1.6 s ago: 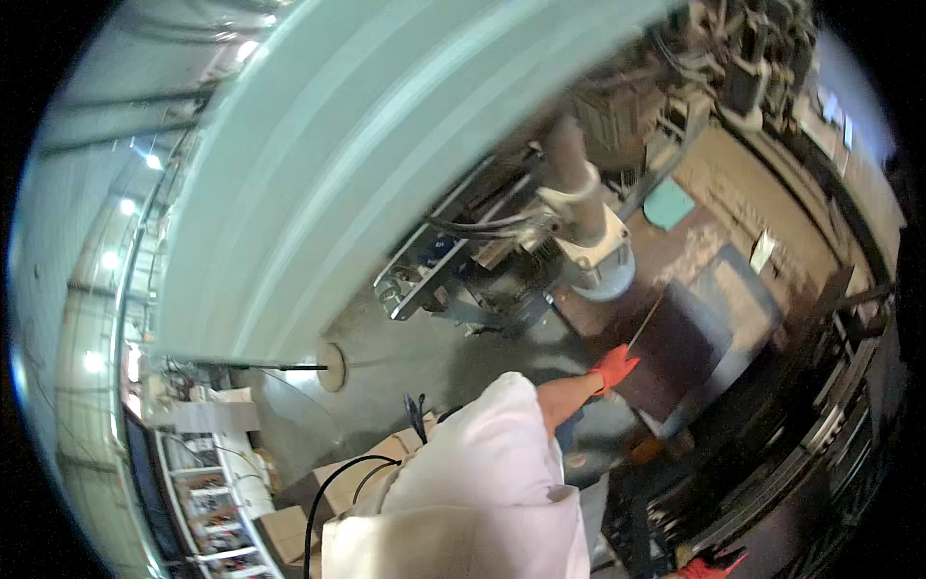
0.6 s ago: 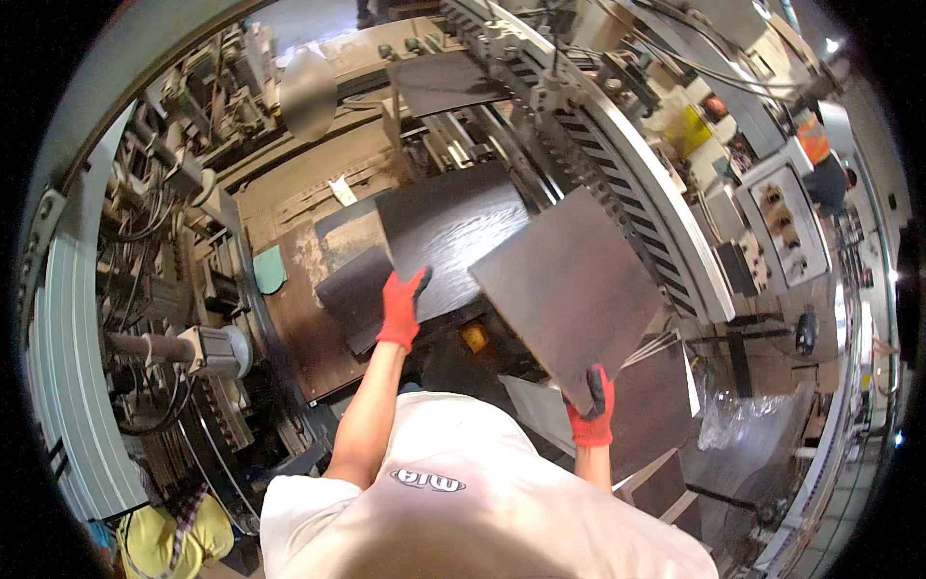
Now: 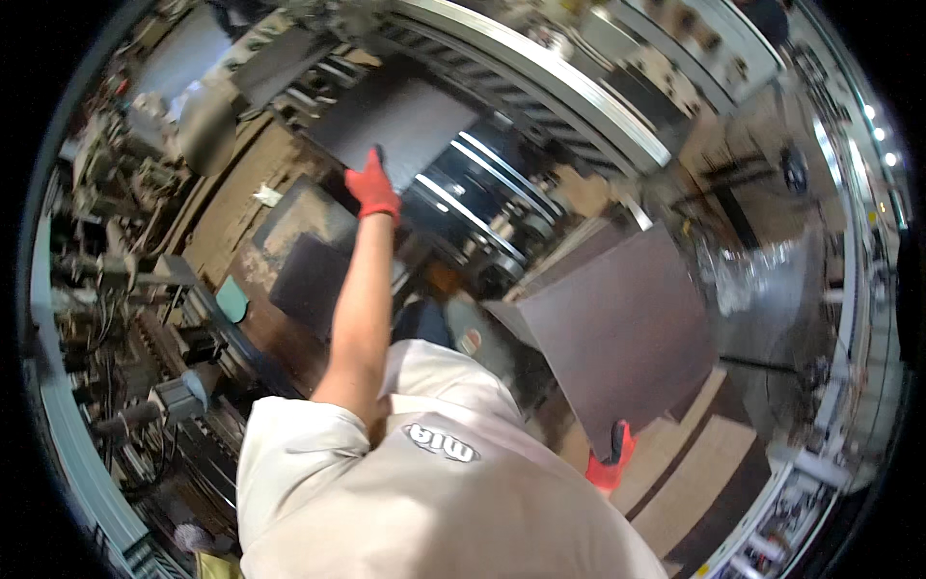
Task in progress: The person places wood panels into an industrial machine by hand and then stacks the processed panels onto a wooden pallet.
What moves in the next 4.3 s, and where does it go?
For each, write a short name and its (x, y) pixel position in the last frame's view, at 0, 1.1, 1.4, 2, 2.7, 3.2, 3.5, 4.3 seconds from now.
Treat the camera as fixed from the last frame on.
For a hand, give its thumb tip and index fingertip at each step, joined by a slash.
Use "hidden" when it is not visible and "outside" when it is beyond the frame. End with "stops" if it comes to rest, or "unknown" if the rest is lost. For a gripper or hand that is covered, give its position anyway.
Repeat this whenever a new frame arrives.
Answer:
dark brown wood panel: (622, 333) (644, 286) (644, 286) (644, 286) (644, 286) (644, 286) hidden hidden
dark brown wood panel: (394, 123) (377, 134) (373, 129) (400, 124) (496, 239) (622, 339) (623, 310) (617, 296)
dark brown wood panel: (310, 282) (310, 282) (311, 279) (313, 272) (368, 153) (382, 123) (383, 112) (396, 124)
left hand: (376, 147)/(368, 148) (330, 315)/(320, 336) (340, 303)/(325, 332) (340, 309)/(338, 313) (365, 197)/(360, 197) (372, 150)/(371, 157) (380, 149)/(366, 157) (551, 270)/(549, 244)
right hand: (614, 428)/(627, 409) (423, 195)/(443, 177) (405, 160)/(434, 142) (446, 165)/(451, 162) (563, 351)/(582, 319) (611, 441)/(631, 420) (623, 389)/(645, 380) (602, 374)/(609, 384)

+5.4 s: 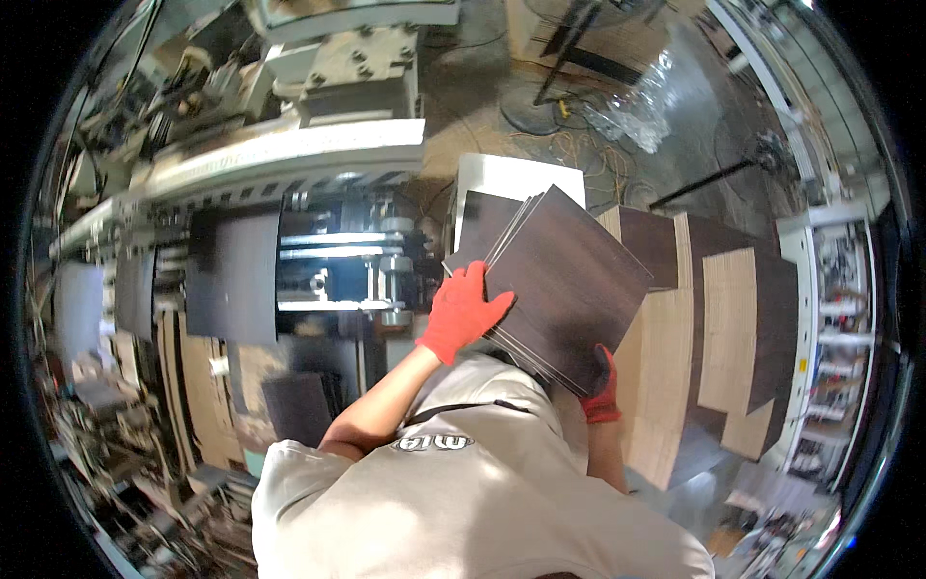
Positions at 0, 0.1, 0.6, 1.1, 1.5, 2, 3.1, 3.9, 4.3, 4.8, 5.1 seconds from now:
dark brown wood panel: (567, 282) (564, 278) (584, 271) (586, 274) (634, 273) hidden hidden hidden hidden hidden hidden
stack of dark wood panels: (550, 289) (551, 286) (574, 282) (576, 287) (609, 280) (580, 288) (577, 302) (679, 252) (667, 251) (636, 254) (648, 251)
left hand: (508, 297)/(483, 275) (514, 307)/(489, 284) (530, 312)/(498, 295) (533, 319)/(507, 292) (556, 334)/(541, 304) (534, 225)/(558, 179) (530, 224)/(543, 204) (639, 173)/(651, 158) (669, 198)/(639, 197) (595, 194)/(590, 202) (622, 227)/(618, 213)
right hand: (601, 353)/(590, 343) (613, 342)/(601, 333) (645, 312)/(627, 309) (635, 350)/(638, 331) (690, 340)/(707, 303) (605, 377)/(674, 322) (569, 379)/(613, 363) (684, 309)/(696, 293) (673, 289)/(674, 285) (636, 290)/(641, 296) (632, 285)/(647, 284)

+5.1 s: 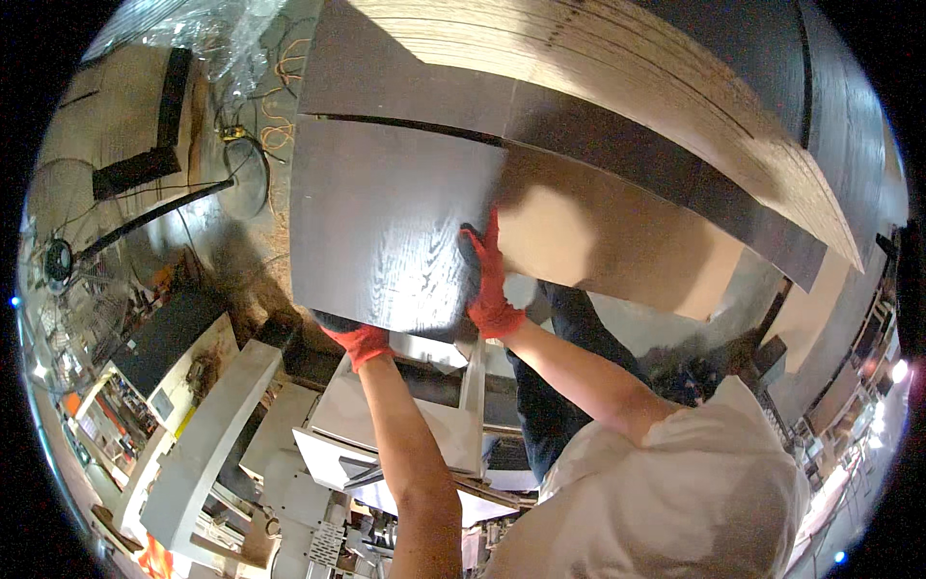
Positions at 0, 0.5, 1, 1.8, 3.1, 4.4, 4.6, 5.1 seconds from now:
stack of dark wood panels: (395, 224) (380, 204) (380, 204) (380, 204) (380, 204) (380, 204) (380, 204) hidden
dark brown wood panel: hidden (395, 218) (465, 266) (542, 210) hidden hidden hidden hidden
scuffed dark brown wood panel: hidden hidden hidden hidden (426, 455) (401, 479) (400, 478) (412, 504)
left hand: (350, 281)/(328, 269) (273, 267)/(263, 253) (318, 285)/(303, 278) (436, 315)/(425, 291) (470, 497)/(445, 500) (456, 503)/(428, 513) (458, 502)/(428, 512) (472, 502)/(453, 494)
right hand: (464, 252)/(469, 218) (458, 233)/(492, 203) (554, 322)/(579, 289) (597, 218)/(600, 220) (462, 430)/(463, 422) (488, 450)/(486, 444) (487, 449)/(486, 441) (465, 532)/(456, 524)

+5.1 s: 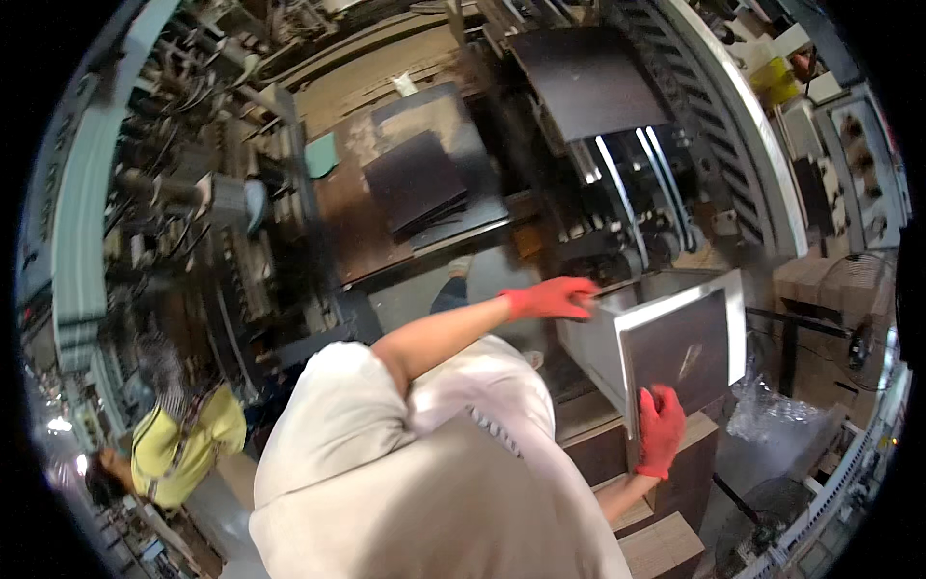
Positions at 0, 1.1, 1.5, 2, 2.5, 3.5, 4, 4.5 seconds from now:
dark brown wood panel: (589, 81) (598, 84) (598, 124) (690, 328) (677, 406) hidden hidden (700, 309)
scuffed dark brown wood panel: (680, 365) (696, 337) (703, 325) (703, 325) (703, 325) hidden hidden hidden
dark brown wood panel: (414, 181) (425, 172) (417, 163) (579, 91) (581, 82) (613, 96) (617, 92) (597, 91)
left hand: (583, 315)/(596, 290) (433, 210)/(427, 230) (391, 241)/(385, 215) (543, 119)/(536, 117) (555, 95)/(553, 97) (420, 202)/(390, 219) (434, 203)/(403, 228) (419, 231)/(410, 219)
right hand: (642, 393)/(650, 392) (610, 148)/(612, 144) (643, 201)/(633, 197) (641, 425)/(651, 414) (604, 470)/(632, 472) (610, 132)/(627, 145) (606, 168)/(621, 132) (616, 133)/(615, 138)

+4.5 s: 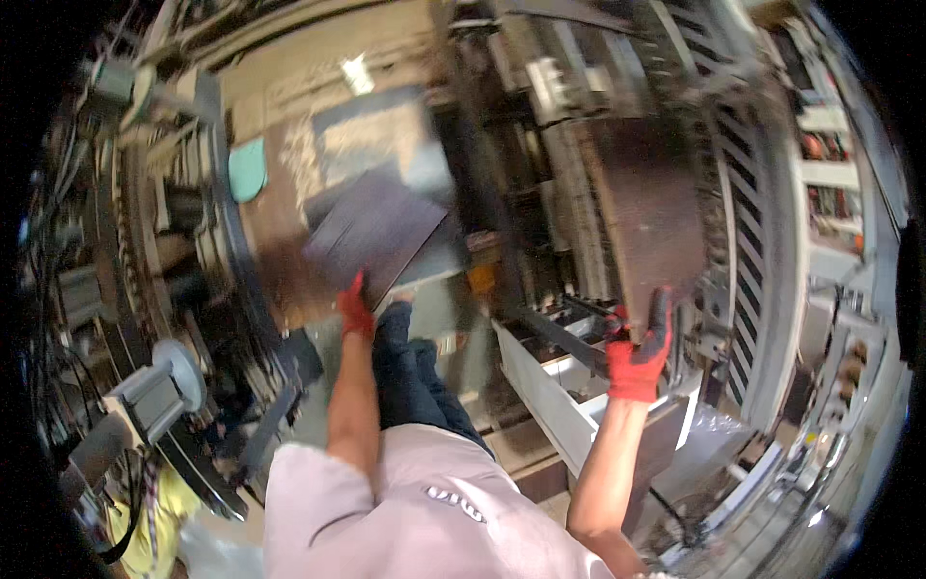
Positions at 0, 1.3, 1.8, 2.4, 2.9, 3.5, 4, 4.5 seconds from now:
dark brown wood panel: (648, 217) (618, 466) (639, 443) (663, 447) stops
dark brown wood panel: (376, 236) (636, 197) (635, 200) (635, 200) (632, 200) (631, 218) (646, 227) (646, 203)
dark brown wood panel: hidden (397, 228) (397, 228) (397, 228) (397, 228) (397, 228) (368, 218) (397, 226)
left hand: (372, 292)/(361, 274) (596, 196)/(590, 191) (483, 37)/(480, 48) (497, 21)/(499, 1) (508, 7)/outside (445, 4)/(455, 17) (354, 246)/(319, 263) (390, 260)/(380, 272)
right hand: (660, 300)/(651, 290) (567, 522)/(581, 514) (612, 486)/(610, 490) (631, 350)/(646, 346) (611, 286)/(634, 277) (630, 285)/(637, 277) (631, 317)/(647, 302) (627, 310)/(651, 275)

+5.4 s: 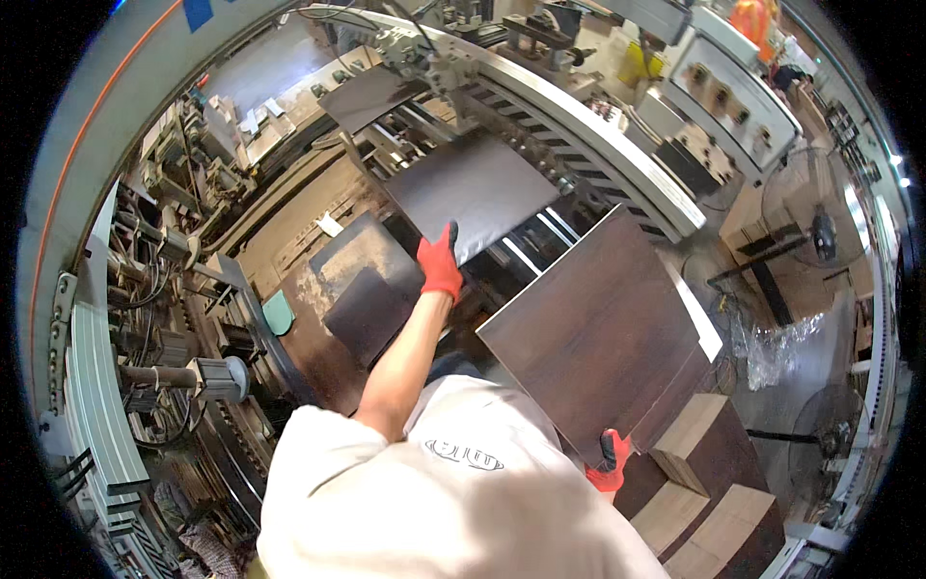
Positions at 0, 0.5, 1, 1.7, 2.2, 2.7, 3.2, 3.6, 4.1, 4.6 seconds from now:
dark brown wood panel: (596, 333) (661, 396) (642, 356) hidden hidden hidden hidden hidden (630, 319) hidden
dark brown wood panel: (470, 193) (470, 181) (464, 184) (528, 190) (529, 180) (497, 190) (587, 313) (641, 373) (655, 383) (635, 345)
dark brown wood panel: (368, 314) (368, 314) (368, 314) (368, 314) (374, 311) (369, 301) (445, 209) (479, 182) (471, 182) (520, 198)
left hand: (450, 226)/(435, 221) (449, 204)/(442, 210) (440, 207)/(450, 207) (367, 343)/(358, 358) (393, 331)/(381, 361) (374, 351)/(363, 342) (408, 249)/(405, 247) (466, 200)/(449, 199) (461, 197)/(452, 193) (416, 302)/(417, 307)
right hand: (606, 429)/(624, 410) (653, 467)/(667, 454) (661, 417)/(690, 411) (517, 224)/(523, 223) (510, 232)/(522, 213) (495, 243)/(514, 223) (605, 394)/(615, 377) (613, 475)/(649, 458) (666, 448)/(677, 441) (617, 359)/(619, 356)

